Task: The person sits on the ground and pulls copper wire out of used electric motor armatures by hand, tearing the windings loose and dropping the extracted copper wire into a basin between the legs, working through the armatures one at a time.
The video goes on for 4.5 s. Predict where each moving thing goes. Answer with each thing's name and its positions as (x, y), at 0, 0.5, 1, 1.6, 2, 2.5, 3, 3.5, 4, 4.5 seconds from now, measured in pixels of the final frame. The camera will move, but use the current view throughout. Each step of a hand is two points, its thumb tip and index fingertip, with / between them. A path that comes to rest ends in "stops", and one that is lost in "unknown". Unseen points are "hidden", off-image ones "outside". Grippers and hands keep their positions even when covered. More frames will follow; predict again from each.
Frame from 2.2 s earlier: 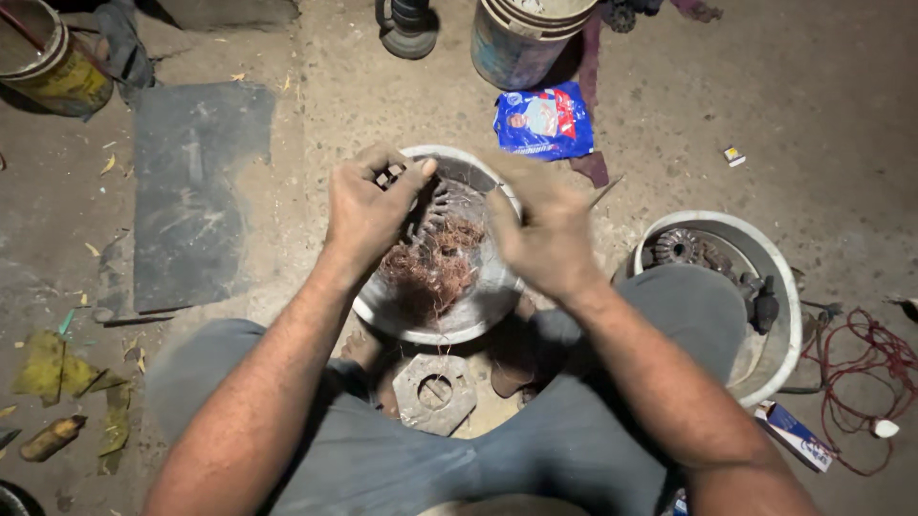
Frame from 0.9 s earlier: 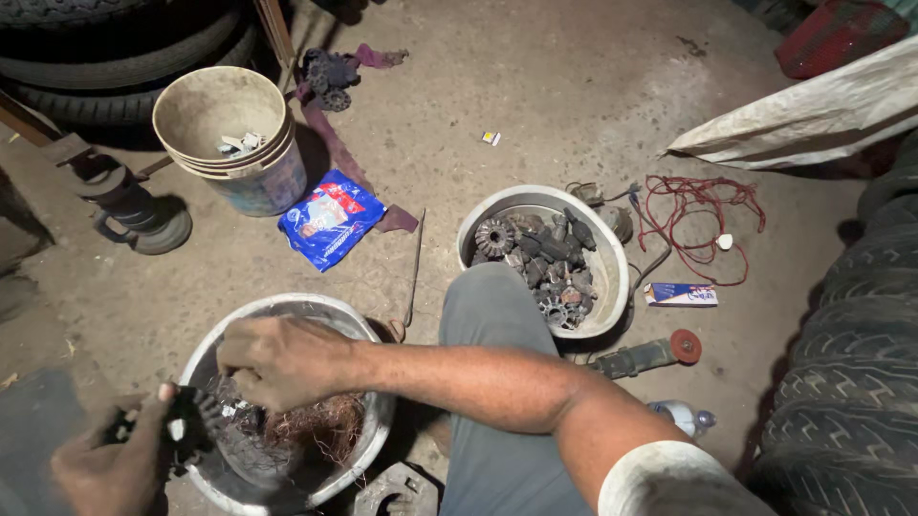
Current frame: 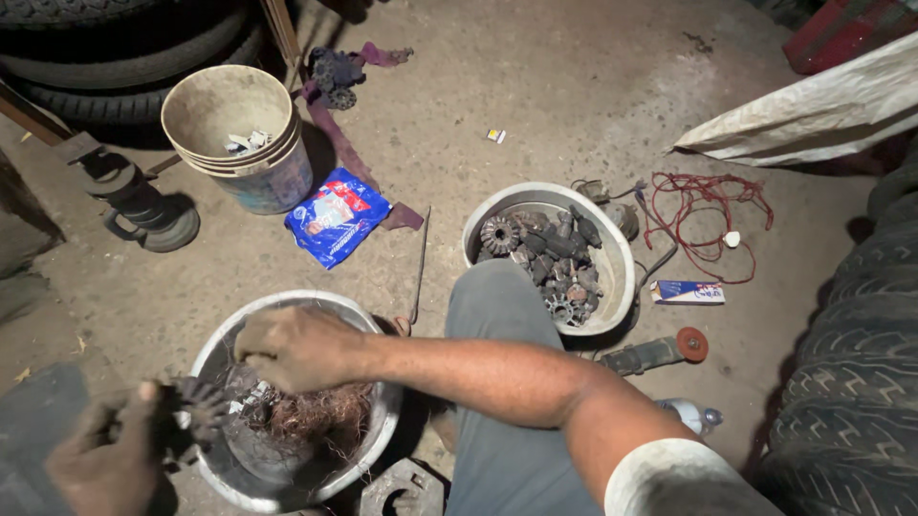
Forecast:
toothed metal motor armature: (179, 420) (183, 426) (166, 431) (193, 405) (156, 404) (154, 415) (178, 403) (150, 404) (199, 408) (205, 403)
thin copper wire strand: (232, 370) (231, 388) (250, 320) (210, 373) (245, 343) (278, 285) (222, 368) (251, 311) (220, 373) (233, 373)
left hand: (154, 390)/(157, 396) (162, 387)/(164, 392) (128, 399)/(135, 405) (159, 372)/(169, 390) (140, 370)/(154, 382) (138, 368)/(145, 383) (139, 364)/(156, 376) (152, 366)/(141, 381) (181, 370)/(184, 373) (183, 367)/(186, 379)
right hand: (251, 363)/(230, 358) (248, 384)/(238, 374) (277, 313)/(273, 307) (244, 369)/(222, 355) (262, 327)/(259, 327) (286, 270)/(288, 266) (240, 356)/(224, 355) (269, 301)/(271, 299) (239, 375)/(213, 361) (253, 368)/(242, 364)

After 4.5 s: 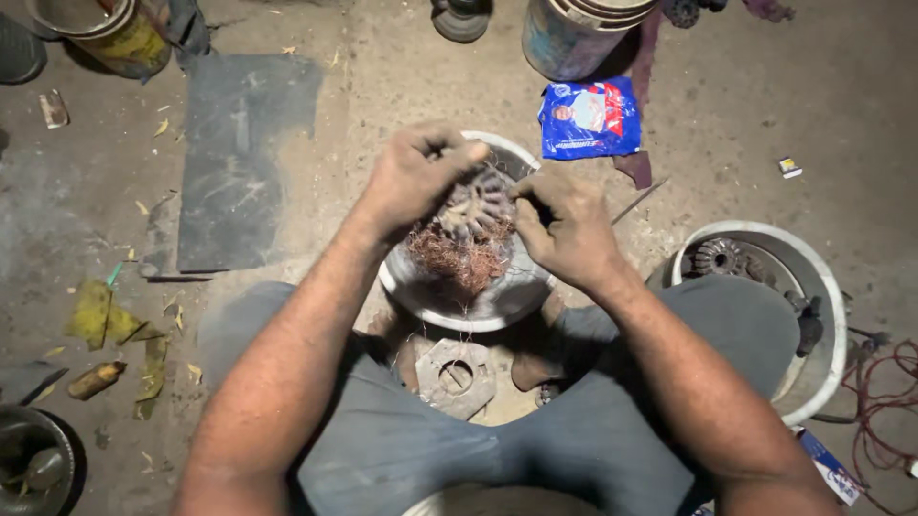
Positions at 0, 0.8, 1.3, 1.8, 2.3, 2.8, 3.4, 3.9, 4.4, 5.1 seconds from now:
toothed metal motor armature: (473, 198) (428, 163) (502, 176) (548, 139) (475, 183) (448, 168) (442, 165) (455, 186) (463, 189) (448, 177)
thin copper wire strand: (511, 193) (574, 166) (557, 167) (542, 167) (527, 168) (531, 154) (542, 169) (535, 162) (501, 182) (543, 157)
left hand: (488, 157)/(475, 167) (452, 122)/(442, 139) (536, 140)/(527, 126) (573, 102)/(560, 96) (497, 125)/(482, 136) (473, 132)/(457, 143) (468, 127)/(456, 141) (477, 147)/(455, 157) (481, 149)/(466, 162) (465, 133)/(448, 150)
right hand: (526, 204)/(523, 193) (600, 164)/(597, 162) (540, 185)/(531, 150) (580, 140)/(581, 120) (553, 164)/(549, 160) (567, 158)/(567, 134) (565, 163)/(563, 162) (596, 147)/(595, 127) (513, 193)/(506, 181) (570, 159)/(565, 147)

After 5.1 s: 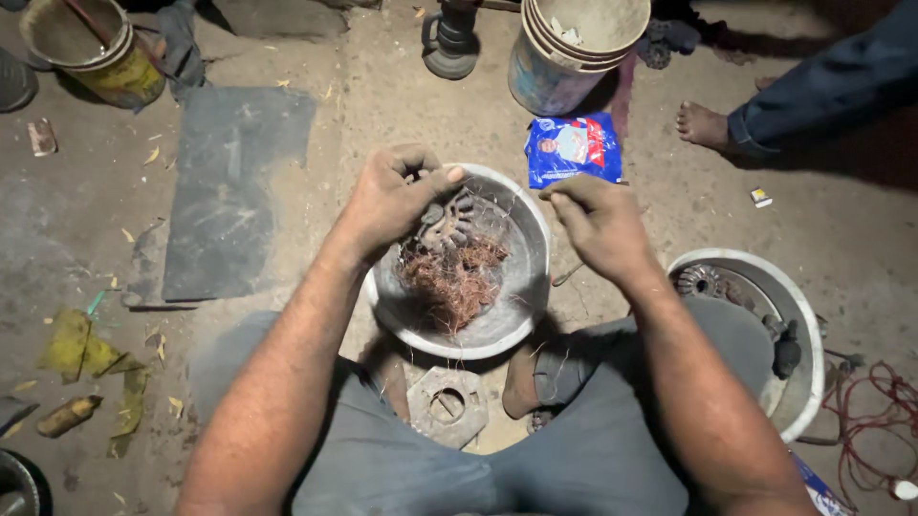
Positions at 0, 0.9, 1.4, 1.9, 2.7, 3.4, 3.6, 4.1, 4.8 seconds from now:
toothed metal motor armature: (440, 215) (434, 203) (459, 224) (464, 222) (471, 236) (453, 215) (466, 225) (475, 213) (470, 228)
thin copper wire strand: (531, 196) (520, 207) (490, 220) (503, 210) (502, 223) (517, 203) (512, 204) (502, 205) (504, 225)
left hand: (457, 174)/(441, 189) (447, 158)/(437, 174) (471, 185)/(456, 200) (474, 176)/(461, 188) (487, 203)/(473, 213) (472, 179)/(466, 192) (492, 194)/(482, 203) (495, 173)/(487, 184) (475, 178)/(467, 194)
right hand: (556, 199)/(551, 187) (546, 203)/(537, 201) (504, 235)/(500, 213) (515, 216)/(512, 210) (507, 232)/(501, 220) (536, 214)/(534, 205) (529, 215)/(526, 191) (510, 211)/(510, 201) (514, 230)/(514, 222)

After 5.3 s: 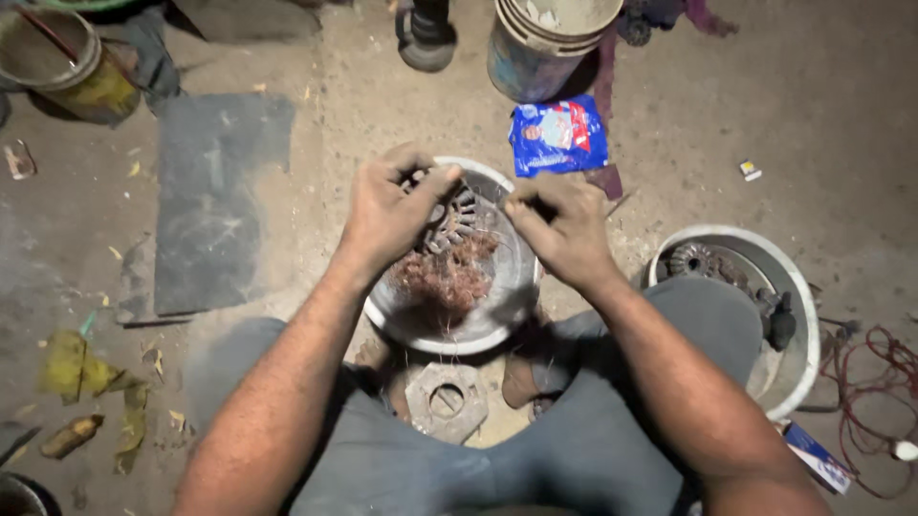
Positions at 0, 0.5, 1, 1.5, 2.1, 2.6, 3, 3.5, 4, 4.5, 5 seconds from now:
toothed metal motor armature: (440, 212) (447, 216) (432, 203) (451, 226) (433, 216) (455, 224) (447, 212) (406, 232) (416, 232) (406, 224) (410, 241)
thin copper wire strand: (502, 204) (482, 203) (507, 198) (484, 212) (510, 186) (487, 211) (500, 201) (485, 196) (472, 216) (470, 210) (499, 203)
left hand: (454, 173)/(441, 182) (451, 174)/(443, 187) (447, 168)/(432, 182) (458, 178)/(448, 192) (443, 171)/(430, 182) (459, 180)/(451, 191) (459, 177)/(448, 184) (415, 189)/(408, 198) (409, 185)/(405, 199) (405, 181)/(403, 193) (412, 193)/(408, 200)
right hand: (509, 206)/(506, 200) (491, 215)/(486, 199) (516, 204)/(519, 200) (497, 218)/(492, 198) (526, 186)/(522, 182) (491, 220)/(490, 208) (509, 205)/(512, 199) (506, 197)/(499, 178) (484, 230)/(473, 190) (486, 222)/(476, 205) (509, 207)/(505, 188)

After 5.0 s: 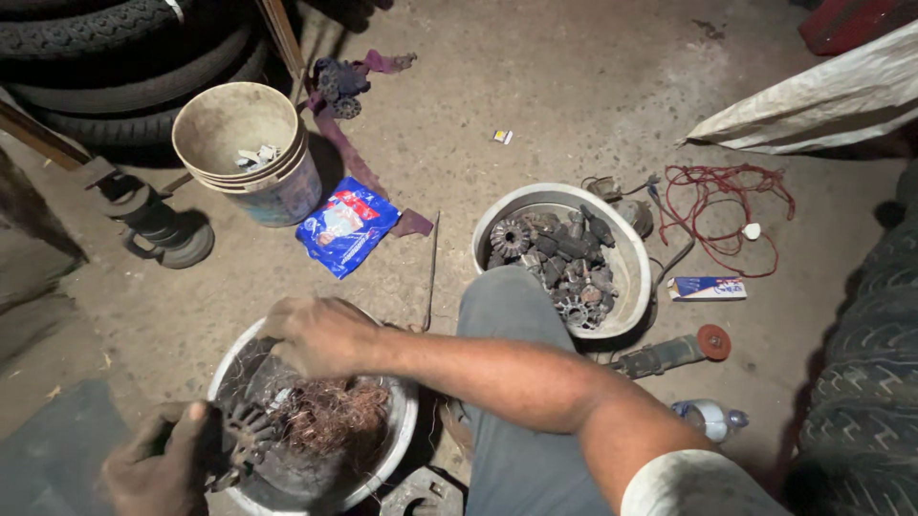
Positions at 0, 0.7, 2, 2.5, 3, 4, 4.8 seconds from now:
toothed metal motor armature: (229, 441) (244, 430) (230, 401) (212, 431) (222, 445) (223, 439) (230, 419)
thin copper wire strand: (262, 358) (256, 394) (236, 378) (239, 393) (253, 372) hidden (257, 365)
left hand: (195, 406)/(200, 411) (200, 402)/(208, 410) (202, 369)/(209, 376) (175, 406)/(185, 412) (190, 412)/(194, 417) (192, 400)/(197, 413) (201, 387)/(211, 402)
right hand: (272, 354)/(260, 342) (272, 401)/(241, 388) (247, 381)/(222, 374) (255, 394)/(248, 389) (274, 360)/(266, 356) (263, 387)/(252, 383) (264, 361)/(260, 350)

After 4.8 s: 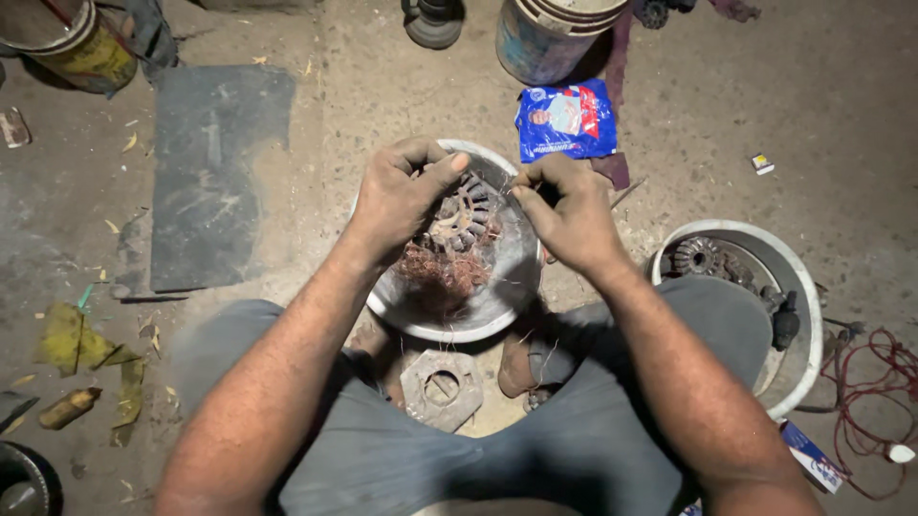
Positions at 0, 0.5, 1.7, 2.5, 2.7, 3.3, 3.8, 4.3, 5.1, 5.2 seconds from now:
toothed metal motor armature: (456, 212) (458, 211) (502, 146) (369, 168) (396, 171) (412, 167) (404, 182) (428, 191) (422, 182) (402, 167)
thin copper wire strand: (508, 188) (499, 189) hidden (434, 218) (452, 194) (466, 168) (468, 185) (465, 205) (504, 156) (511, 150)
left hand: (461, 166)/(453, 185) (464, 165)/(449, 179) (490, 93)/(467, 82) (350, 139)/(367, 123) (379, 146)/(392, 128) (399, 155)/(405, 127) (387, 157)/(415, 130) (409, 168)/(438, 146) (421, 171)/(416, 143) (397, 151)/(388, 126)
right hand: (516, 190)/(521, 178) (514, 190)/(515, 186) (491, 139)/(498, 118) (443, 225)/(433, 211) (467, 213)/(449, 182) (477, 172)/(478, 173) (479, 191)/(469, 191) (470, 211)/(465, 204) (522, 154)/(526, 156) (532, 144)/(537, 145)

